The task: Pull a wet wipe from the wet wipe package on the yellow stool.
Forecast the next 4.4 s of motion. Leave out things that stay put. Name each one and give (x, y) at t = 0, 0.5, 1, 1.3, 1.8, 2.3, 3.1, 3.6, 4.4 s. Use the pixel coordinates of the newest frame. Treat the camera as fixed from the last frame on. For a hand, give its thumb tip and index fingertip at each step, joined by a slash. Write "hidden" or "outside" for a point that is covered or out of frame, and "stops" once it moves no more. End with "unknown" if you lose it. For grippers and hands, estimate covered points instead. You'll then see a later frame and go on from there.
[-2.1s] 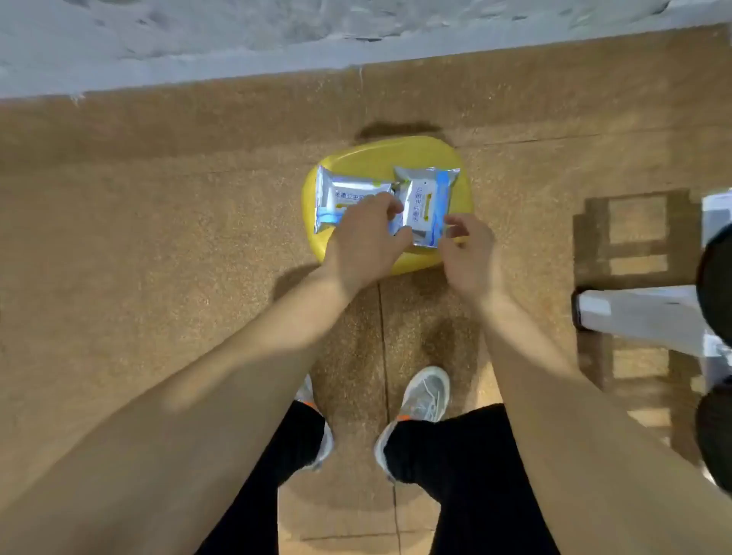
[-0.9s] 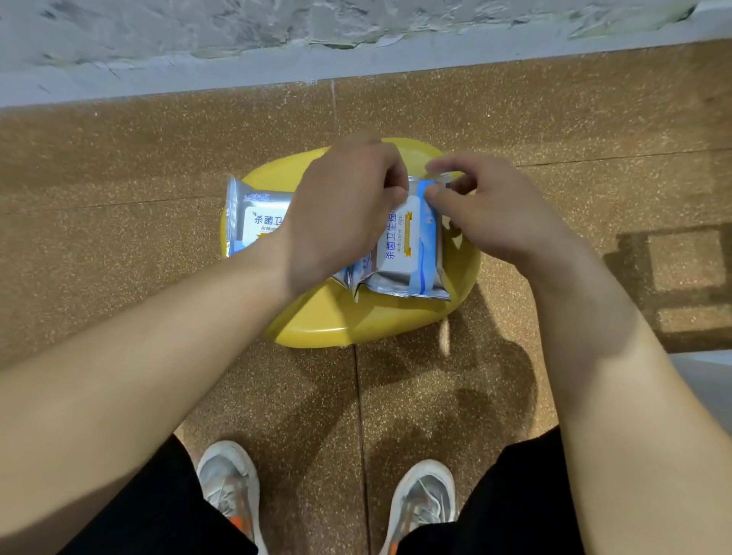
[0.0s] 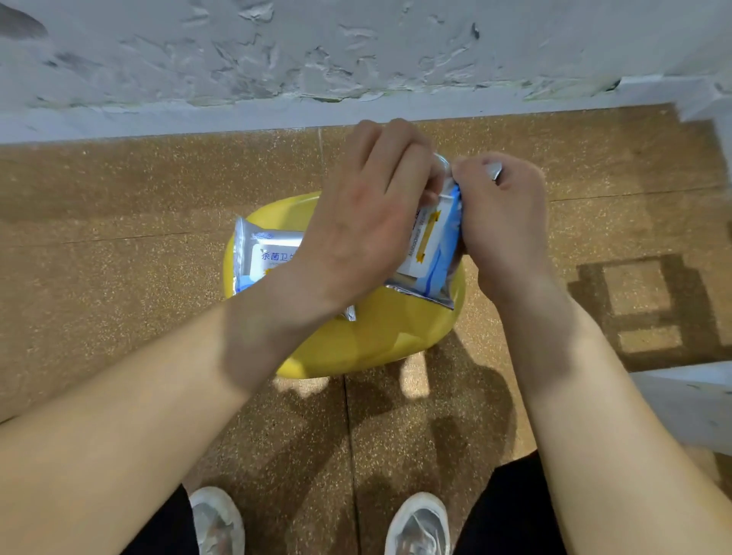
silver and blue wet wipe package: (432, 232) (400, 232) (396, 233) (400, 221) (408, 221) (414, 213) (413, 247) (409, 249) (401, 252)
left hand: (402, 175)/(414, 185) (362, 166)/(373, 172) (357, 174)/(374, 178) (346, 159)/(370, 162) (334, 189)/(362, 206) (353, 227)/(349, 227) (405, 256)/(411, 211) (407, 260)/(392, 219) (420, 275)/(399, 200)
right hand: (454, 166)/(451, 204) (389, 155)/(375, 190) (393, 178)/(383, 190) (403, 177)/(391, 181) (415, 202)/(388, 198) (444, 183)/(416, 194) (426, 233)/(433, 217) (411, 236)/(409, 232) (425, 257)/(424, 238)

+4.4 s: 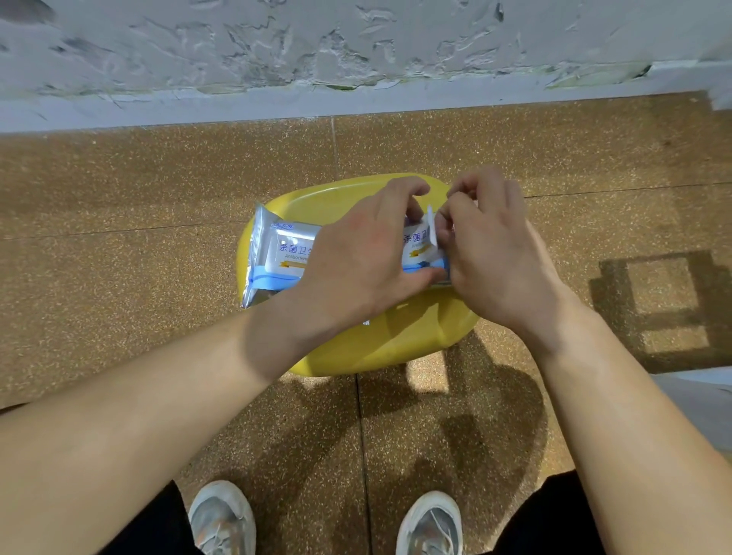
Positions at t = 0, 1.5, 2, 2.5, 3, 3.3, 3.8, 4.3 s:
white wet wipe: hidden (494, 197) (594, 236) (523, 281) (519, 291) (526, 293) (543, 290) outside
left hand: (445, 271)/(424, 192) (440, 263)/(420, 225) (437, 269)/(428, 226) (431, 300)/(444, 239) (428, 310)/(446, 244) (441, 319)/(462, 237) (550, 294)/(519, 223) outside
right hand: (449, 253)/(448, 232) (533, 154)/(520, 171) (578, 143)/(546, 171) (453, 235)/(466, 242) (461, 237)/(473, 247) (457, 230)/(481, 251) (611, 199)/(552, 226) outside

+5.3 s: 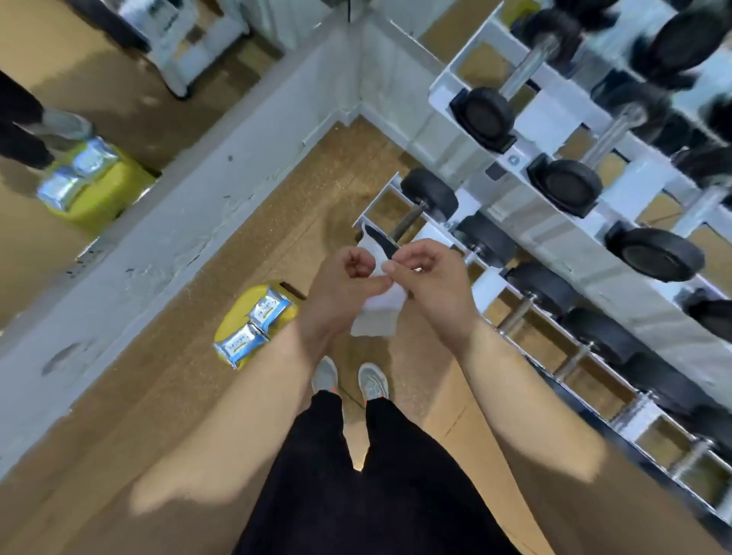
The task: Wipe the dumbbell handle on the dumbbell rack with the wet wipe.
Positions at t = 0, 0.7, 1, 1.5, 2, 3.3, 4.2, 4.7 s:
white wet wipe: (380, 288) (444, 214) (509, 156) (544, 119) (556, 90) (540, 65) (531, 74) (520, 62)
left hand: (389, 283)/(371, 274) (465, 175)/(465, 187) (518, 119)/(526, 105) (523, 90)/(517, 90) (557, 64)/(552, 85) (531, 18)/(516, 20) (525, 35)/(522, 25) (496, 45)/(496, 41)
right hand: (385, 266)/(392, 262) (474, 206)/(485, 186) (524, 169)/(538, 151) (577, 124)/(579, 121) (578, 69)/(557, 80) (546, 89)/(552, 75) (551, 101)/(557, 77) (534, 52)/(542, 62)

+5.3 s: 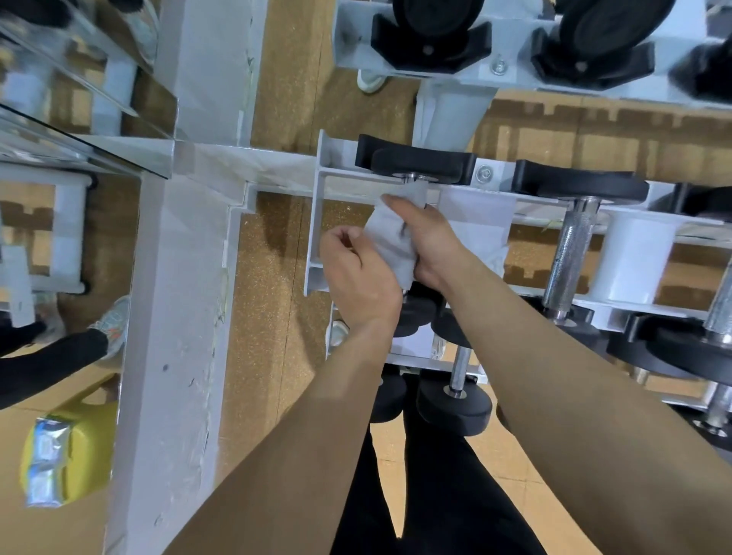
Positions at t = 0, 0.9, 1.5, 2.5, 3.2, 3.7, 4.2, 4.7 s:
white wet wipe: (396, 233) (396, 236) (398, 234) (400, 244) (398, 228) (404, 251) (416, 242) (419, 218)
left hand: (348, 231)/(357, 233) (352, 228)/(362, 235) (350, 228)/(364, 239) (348, 229)/(363, 237) (341, 228)/(361, 237) (372, 217)/(375, 234) (368, 198)/(361, 190) (443, 212)/(426, 220)
right hand: (380, 200)/(382, 212) (367, 235)/(375, 245) (379, 197)/(370, 206) (370, 225)/(373, 232) (381, 185)/(379, 194) (383, 242)/(382, 248) (439, 240)/(452, 215) (444, 258)/(444, 243)

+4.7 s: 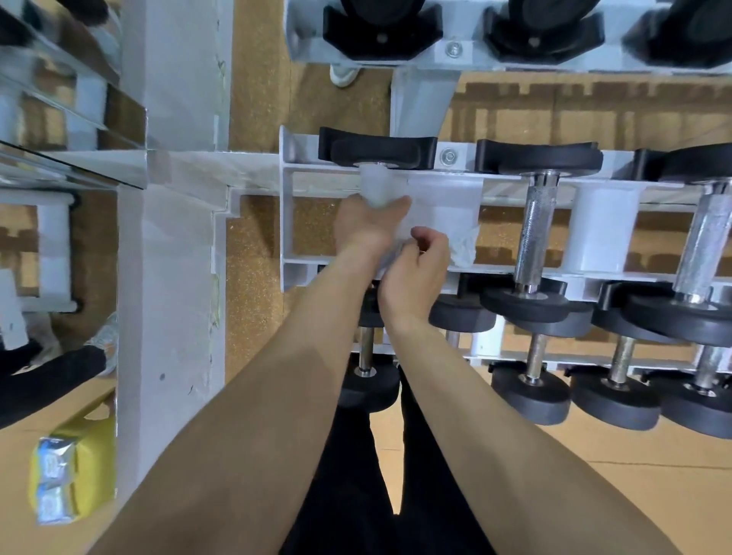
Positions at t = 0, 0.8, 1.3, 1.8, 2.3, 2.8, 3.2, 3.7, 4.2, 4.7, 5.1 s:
white wet wipe: (385, 206) (383, 220) (378, 227) (376, 220) (381, 213) (378, 222) (391, 225) (383, 237) (362, 260) (365, 258) (381, 243)
left hand: (409, 198)/(394, 207) (409, 208)/(389, 221) (403, 201)/(407, 214) (397, 239)/(368, 228) (409, 178)/(408, 192) (391, 244)/(367, 228) (415, 192)/(398, 205) (406, 227)/(387, 223) (359, 268)/(360, 248) (375, 257)/(345, 212) (298, 216)/(288, 207)
right hand: (413, 243)/(412, 229) (428, 239)/(418, 233) (426, 234)/(417, 232) (430, 238)/(421, 236) (427, 237)/(417, 233) (432, 236)/(420, 236) (430, 237)/(420, 233) (433, 235)/(420, 234) (394, 253)/(383, 227) (385, 242)/(379, 232) (426, 235)/(457, 208)

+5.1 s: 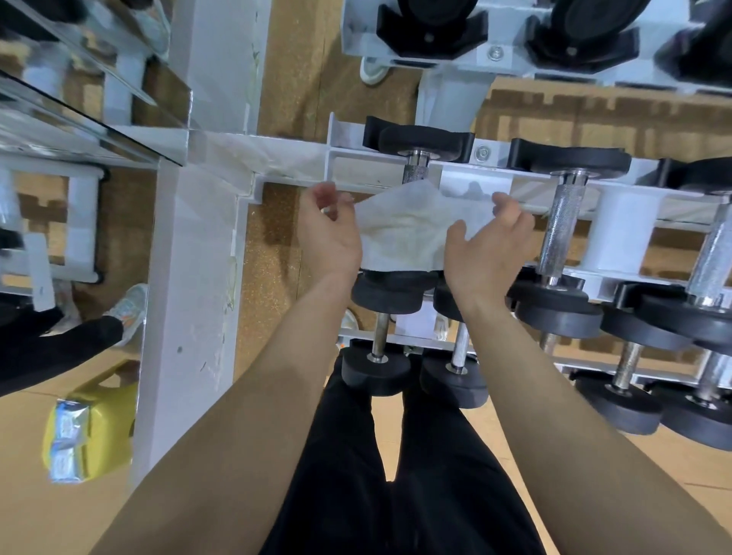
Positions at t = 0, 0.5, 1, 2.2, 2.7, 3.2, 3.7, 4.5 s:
white wet wipe: (416, 227) (402, 211) (401, 225) (411, 203) (476, 236) (577, 226) (588, 231) (544, 213)
left hand: (343, 195)/(335, 187) (346, 227)/(357, 228) (351, 226)/(363, 231) (384, 182)/(379, 178) (443, 216)/(442, 220) (532, 197)/(525, 186) (546, 205)/(539, 202) (510, 227)/(514, 225)
right hand: (459, 222)/(490, 200) (377, 224)/(403, 215) (384, 167)/(396, 177) (420, 224)/(420, 216) (500, 245)/(487, 231) (621, 250)/(641, 220) (640, 243)/(624, 222) (538, 183)/(529, 192)

